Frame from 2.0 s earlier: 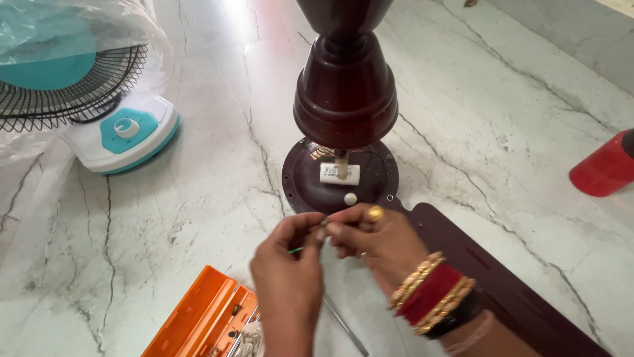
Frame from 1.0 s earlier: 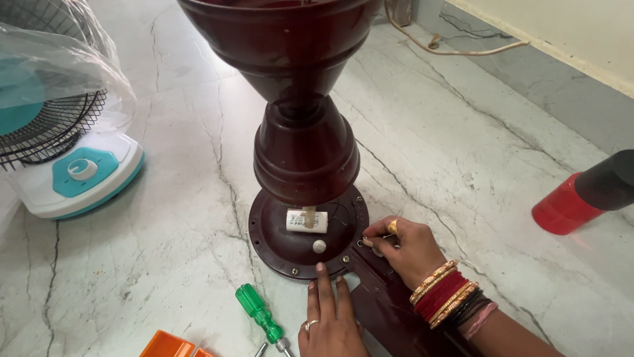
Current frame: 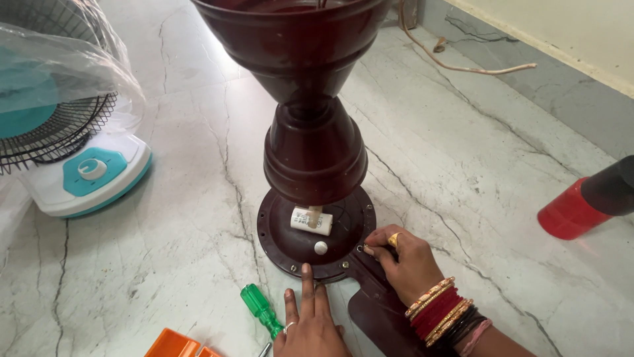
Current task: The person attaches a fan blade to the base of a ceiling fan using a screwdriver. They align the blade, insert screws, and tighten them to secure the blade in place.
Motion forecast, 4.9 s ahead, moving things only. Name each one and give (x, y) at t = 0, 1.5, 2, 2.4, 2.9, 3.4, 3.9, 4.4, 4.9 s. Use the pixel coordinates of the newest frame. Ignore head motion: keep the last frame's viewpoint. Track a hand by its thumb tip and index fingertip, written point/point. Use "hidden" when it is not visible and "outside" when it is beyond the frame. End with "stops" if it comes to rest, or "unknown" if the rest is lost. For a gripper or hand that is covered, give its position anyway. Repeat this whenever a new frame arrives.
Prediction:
left hand: (336, 331)/(317, 285) (340, 331)/(323, 279) stops
right hand: (370, 247)/(371, 242) (371, 248)/(373, 242) (367, 247)/(367, 244) (362, 244)/(362, 236) (368, 250)/(355, 234) (371, 252)/(356, 239) (368, 240)/(363, 234) stops

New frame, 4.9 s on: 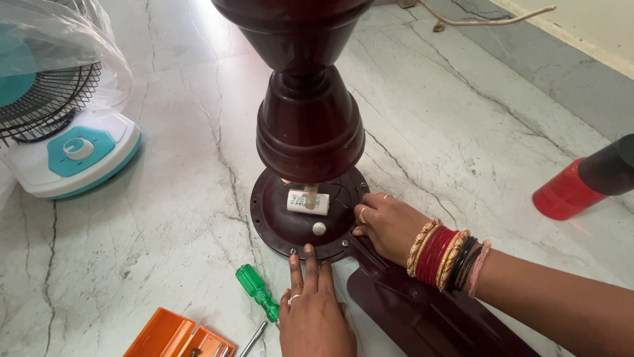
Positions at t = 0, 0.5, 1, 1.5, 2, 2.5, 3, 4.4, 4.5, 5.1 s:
right hand: (356, 230)/(363, 219) (365, 222)/(360, 221) (375, 228)/(363, 220) (363, 232)/(362, 219) (352, 228)/(372, 228) (356, 226)/(378, 236) (354, 225)/(372, 226) (366, 232)/(362, 216) (372, 233)/(362, 215) (358, 228)/(371, 224)

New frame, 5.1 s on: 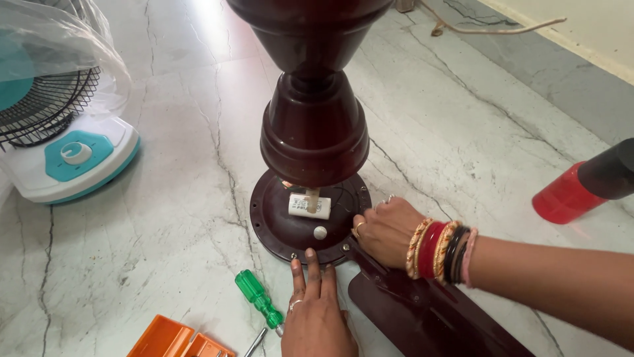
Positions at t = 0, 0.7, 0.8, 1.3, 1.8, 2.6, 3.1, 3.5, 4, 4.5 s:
green screwdriver handle: (258, 297) (258, 297) (258, 297) (258, 297) (258, 297) (254, 285) (275, 258) (305, 240) (304, 229) (315, 221)
left hand: (341, 317)/(324, 262) (339, 317)/(324, 260) (338, 316)/(326, 262) (339, 317)/(325, 262) (337, 317)/(323, 262) (277, 303)/(242, 272) (290, 298)/(258, 278) (322, 270)/(304, 246) (319, 263)/(307, 246) (325, 254)/(311, 225)
right hand: (360, 235)/(372, 230) (367, 236)/(374, 231) (368, 242)/(374, 242) (365, 240)/(376, 224) (366, 240)/(376, 243) (355, 234)/(374, 230) (376, 251)/(387, 255) (348, 257)/(338, 263) (300, 299)/(297, 297) (381, 240)/(371, 232)

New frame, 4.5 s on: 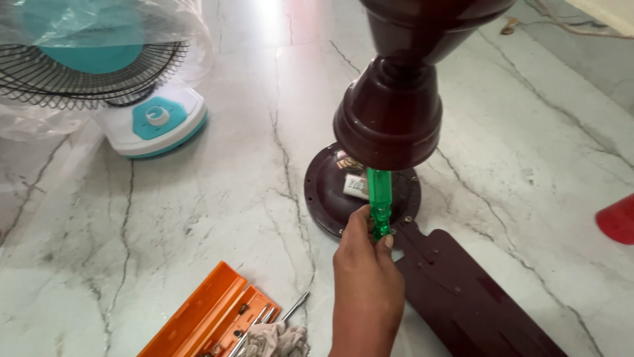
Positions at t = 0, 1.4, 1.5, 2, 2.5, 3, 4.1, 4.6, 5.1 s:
green screwdriver handle: (379, 201) (460, 234) (458, 240) (463, 236) (474, 243) (479, 251) (435, 286) (453, 272) (453, 268)
flat-tip metal screwdriver shaft: hidden (389, 243) (385, 244) (353, 228) (375, 228) (368, 225) (362, 213) stops
left hand: (383, 234)/(371, 205) (390, 279)/(398, 247) (397, 277)/(400, 243) (365, 226)/(353, 218) (393, 229)/(380, 207) (387, 224)/(376, 206) (383, 227)/(370, 191) (390, 215)/(369, 204) (401, 221)/(379, 211)
right hand: (438, 229)/(426, 221) (446, 237)/(477, 194) (440, 242)/(476, 201) (448, 247)/(489, 208) (471, 244)/(505, 233) (472, 245)/(499, 239) (428, 272)/(414, 250) (425, 282)/(424, 251) (426, 274)/(424, 247)

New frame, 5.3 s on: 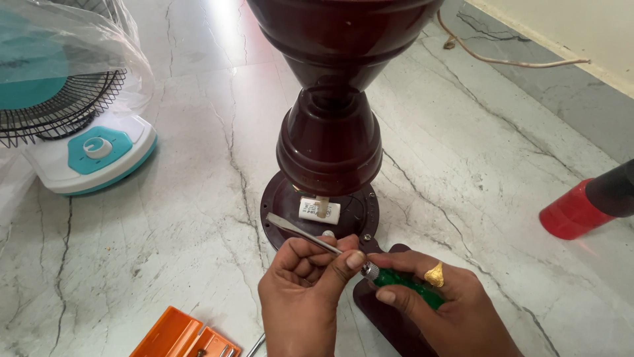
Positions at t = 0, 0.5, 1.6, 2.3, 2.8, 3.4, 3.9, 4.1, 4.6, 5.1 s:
green screwdriver handle: (408, 288) (394, 302) (403, 313) (407, 314) (406, 315) (400, 314) (401, 304) (402, 312) (400, 300) (376, 309)
flat-tip metal screwdriver shaft: (317, 241) (326, 226) (333, 215) (334, 215) (327, 216) (321, 223) (323, 217) (337, 209) (325, 222) (300, 241)
left hand: (355, 246)/(336, 241) (355, 242)/(340, 226) (366, 257)/(371, 245) (363, 262)/(351, 240) (352, 259)/(364, 230) (365, 268)/(350, 247) (356, 259)/(356, 247) (363, 255)/(367, 240) (358, 247)/(342, 237) (308, 241)/(321, 241)
right hand: (383, 294)/(379, 263) (383, 297)/(376, 269) (402, 277)/(379, 279) (409, 279)/(386, 279) (412, 283)/(386, 278) (401, 293)/(404, 297) (393, 297)/(403, 282) (406, 287)/(386, 274) (390, 289)/(395, 272) (379, 303)/(365, 278)

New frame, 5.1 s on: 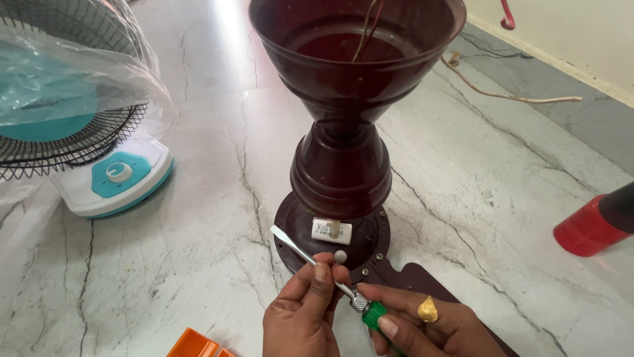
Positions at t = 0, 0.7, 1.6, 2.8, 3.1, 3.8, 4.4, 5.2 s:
green screwdriver handle: (388, 330) (399, 337) (432, 334) (413, 328) (467, 300) (392, 225) (388, 223) (383, 230)
flat-tip metal screwdriver shaft: (312, 262) (322, 255) (354, 234) (339, 238) (357, 254) (363, 283) (375, 273) (378, 273)
left hand: (320, 262)/(333, 261) (331, 257)/(342, 256) (410, 283)/(410, 273) (369, 264)/(397, 276) (343, 260)/(357, 259) (367, 288)/(370, 272) (375, 270)/(367, 254) (365, 276)/(362, 255)
right hand: (391, 324)/(376, 298) (406, 326)/(392, 306) (432, 297)/(412, 303) (412, 297)/(400, 303) (455, 304)/(437, 272) (380, 269)/(374, 233) (394, 253)/(387, 241) (402, 247)/(375, 234)

